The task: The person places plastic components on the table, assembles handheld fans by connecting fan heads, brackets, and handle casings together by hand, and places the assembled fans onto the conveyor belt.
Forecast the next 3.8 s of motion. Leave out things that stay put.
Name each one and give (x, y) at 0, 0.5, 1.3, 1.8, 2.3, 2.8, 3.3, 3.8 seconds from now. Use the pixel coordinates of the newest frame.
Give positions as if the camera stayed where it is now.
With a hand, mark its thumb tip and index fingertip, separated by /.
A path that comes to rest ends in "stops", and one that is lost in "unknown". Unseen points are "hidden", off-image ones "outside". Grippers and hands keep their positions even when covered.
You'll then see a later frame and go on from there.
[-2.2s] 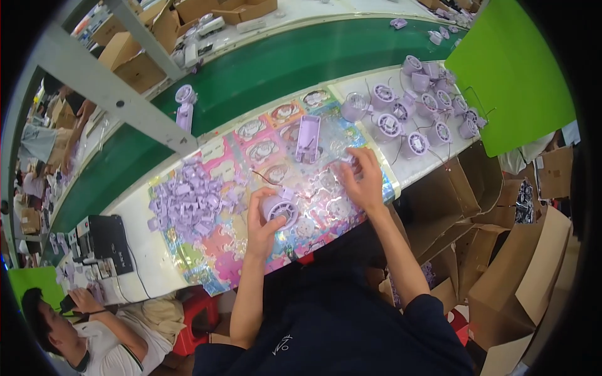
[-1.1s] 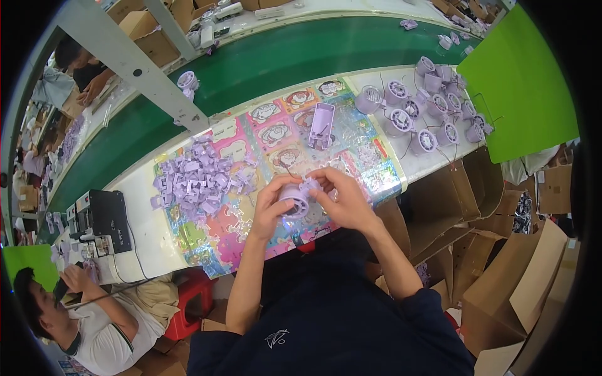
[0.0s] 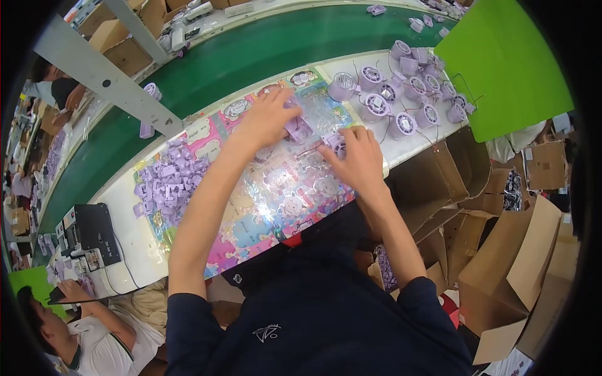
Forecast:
round purple fan head: (342, 146) (321, 176) (290, 162) (210, 61) (194, 54) (170, 67) stops
small purple bracket: (329, 141) (298, 168) (273, 167) (207, 74) (201, 63) (177, 77) stops
purple handle casing: (295, 125) (278, 165) (263, 162) (206, 94) (215, 77) (183, 89) stops
left hand: (278, 124)/(298, 106) (270, 178)/(280, 144) (275, 159)/(276, 142) (208, 82)/(202, 88) (209, 72)/(196, 73) (244, 159)/(243, 146) (278, 172)/(273, 153) (277, 173)/(268, 148)
right hand: (326, 146)/(340, 130) (321, 180)/(324, 144) (311, 157)/(304, 130) (318, 141)/(321, 132) (319, 138)/(322, 132) stops

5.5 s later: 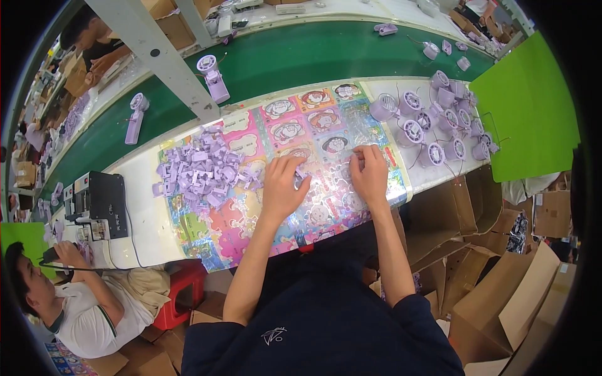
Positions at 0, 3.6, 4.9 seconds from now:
round purple fan head: (383, 107) (383, 107) (348, 99)
left hand: (307, 178)/(302, 161) (307, 179)/(303, 172) (296, 171)/(291, 157)

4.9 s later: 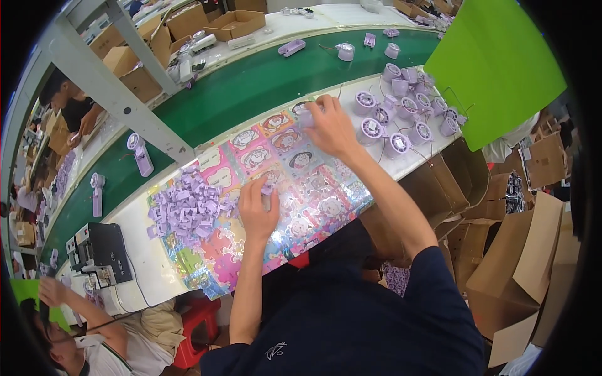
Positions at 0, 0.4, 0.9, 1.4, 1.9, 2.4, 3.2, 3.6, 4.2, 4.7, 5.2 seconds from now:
round purple fan head: (307, 115) (302, 180) (293, 206) (283, 203) (287, 206) (286, 211) (284, 217) (280, 211) (275, 199) stops
small purple bracket: (268, 189) (266, 193) (259, 200) (308, 203) (322, 177) (288, 190) (285, 191) (282, 187) (287, 184) (285, 185) (280, 180)
purple handle casing: (292, 47) (292, 47) (292, 47) (292, 47) (292, 47) (292, 47) (292, 47) (292, 47) (292, 47) (241, 49) (235, 111)
left hand: (273, 191)/(265, 179) (272, 191)/(260, 180) (271, 198)/(251, 188) (307, 209)/(299, 196) (308, 206)/(296, 194) (299, 217)/(302, 216) (277, 200)/(276, 195) (274, 190)/(273, 193) (278, 187)/(275, 184) (276, 189)/(273, 184) (273, 184)/(269, 181)
right hand: (309, 129)/(312, 108) (293, 193)/(318, 175) (294, 221)/(304, 185) (312, 202)/(305, 194) (329, 174)/(328, 165) (294, 184)/(292, 178) (286, 195)/(283, 183) (284, 190)/(283, 181) (263, 110)/(259, 92) (247, 87)/(246, 71) (271, 130)/(269, 128)

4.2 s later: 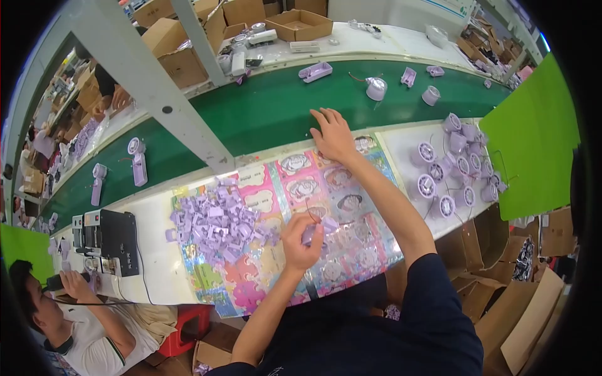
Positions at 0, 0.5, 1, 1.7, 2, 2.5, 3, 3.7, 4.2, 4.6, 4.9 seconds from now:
round purple fan head: (313, 236) (320, 205) (307, 244) (379, 286) (392, 279) (403, 296) (397, 306) (426, 319) (356, 162) (260, 104) (249, 111)
small purple bracket: (329, 224) (333, 203) (322, 225) (391, 267) (403, 257) (381, 279) (367, 291) (387, 292) (326, 166) (254, 118) (251, 122)
purple handle casing: (315, 71) (314, 70) (306, 146) (332, 201) (340, 198) (339, 236) (332, 250) (332, 250) (295, 170) (248, 134) (251, 138)
left hand: (319, 225)/(317, 221) (317, 227)/(315, 220) (314, 219)/(311, 215) (363, 244)/(360, 210) (337, 209)/(346, 175) (333, 249)/(342, 216) (331, 259)/(343, 230) (341, 253)/(346, 230) (303, 156)/(298, 142) (251, 117)/(242, 115) (249, 115)/(232, 107)
right hand: (315, 130)/(316, 110) (302, 98)/(303, 81) (323, 159)/(322, 156) (356, 251)/(371, 222) (363, 254)/(380, 216) (375, 261)/(378, 232) (370, 264)/(369, 236) (369, 256)/(367, 233) (362, 208)/(368, 201) stops

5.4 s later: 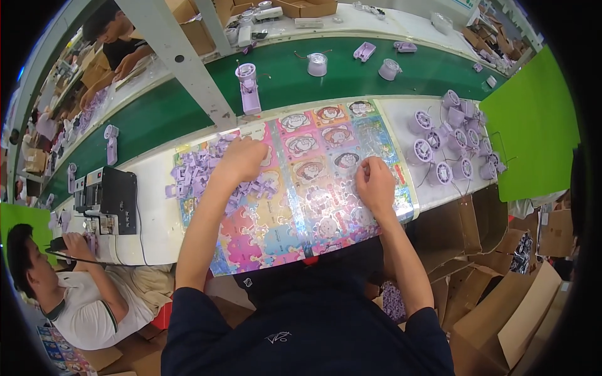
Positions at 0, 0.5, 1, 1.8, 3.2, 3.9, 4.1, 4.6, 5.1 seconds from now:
round purple fan head: (317, 64) (317, 64) (317, 64) (317, 64) (317, 64) (267, 65) (266, 70) (333, 103) (357, 175)
purple handle casing: (364, 51) (364, 51) (364, 51) (364, 51) (337, 50) (300, 140) stops
left hand: (252, 168)/(261, 158) (280, 150)/(284, 137) (271, 158)/(275, 144) (280, 138)/(286, 126) (335, 162)/(330, 156) (334, 162)/(330, 162) (335, 165)/(330, 164) (332, 161)/(330, 160) (288, 149)/(315, 144)
right hand: (361, 169)/(365, 168) (361, 169)/(364, 167) (361, 169)/(364, 167) (361, 170)/(366, 169) (332, 74)/(332, 64) (279, 81)/(271, 65) (272, 89)/(262, 70) (333, 129)/(348, 104) (341, 191)/(366, 178)

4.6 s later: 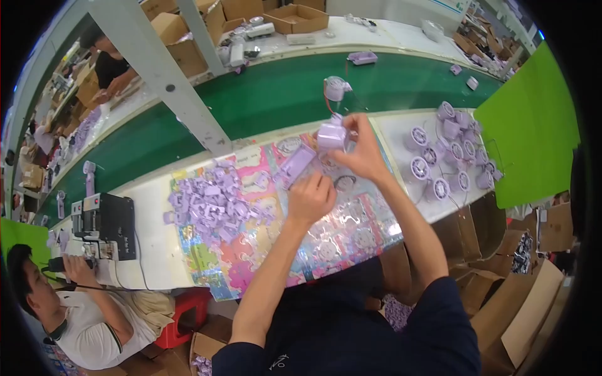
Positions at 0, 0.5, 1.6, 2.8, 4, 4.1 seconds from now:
round purple fan head: (331, 135) (353, 202) (345, 204) (328, 252) (377, 234) (377, 233)
purple handle casing: (294, 165) (294, 165) (294, 165) (294, 165) (320, 178) (322, 178)
small purple bracket: hidden (318, 203) (374, 204) (334, 230) (357, 206) (357, 207)
left hand: (329, 184)/(328, 183) (286, 176)/(312, 170) (346, 201)/(330, 180) (326, 233)/(324, 226) (306, 182)/(320, 160) (309, 186)/(321, 163)
right hand: (329, 152)/(344, 125) (339, 213)/(363, 199) (382, 197)/(380, 192) (336, 237)/(335, 223) (365, 234)/(360, 209) (366, 235)/(361, 209)

